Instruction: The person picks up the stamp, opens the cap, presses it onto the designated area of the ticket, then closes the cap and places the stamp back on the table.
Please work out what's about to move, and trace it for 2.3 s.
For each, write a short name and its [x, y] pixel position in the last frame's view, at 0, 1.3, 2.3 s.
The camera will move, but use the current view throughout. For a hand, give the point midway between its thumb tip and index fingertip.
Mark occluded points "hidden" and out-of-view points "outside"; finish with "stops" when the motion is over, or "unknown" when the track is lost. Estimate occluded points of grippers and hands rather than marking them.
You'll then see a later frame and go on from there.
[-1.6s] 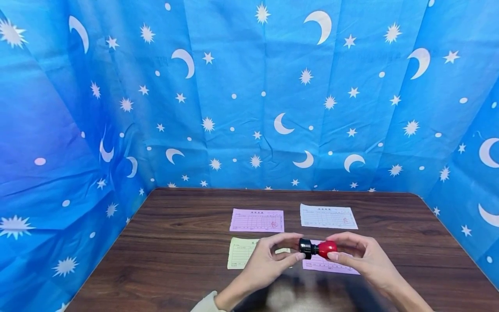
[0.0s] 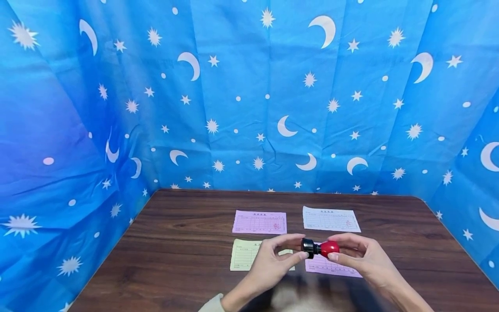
red-handled stamp with black cap: [320, 249] [322, 241] [374, 231]
left hand: [294, 243] [296, 242] [248, 235]
right hand: [317, 245] [320, 229] [362, 220]

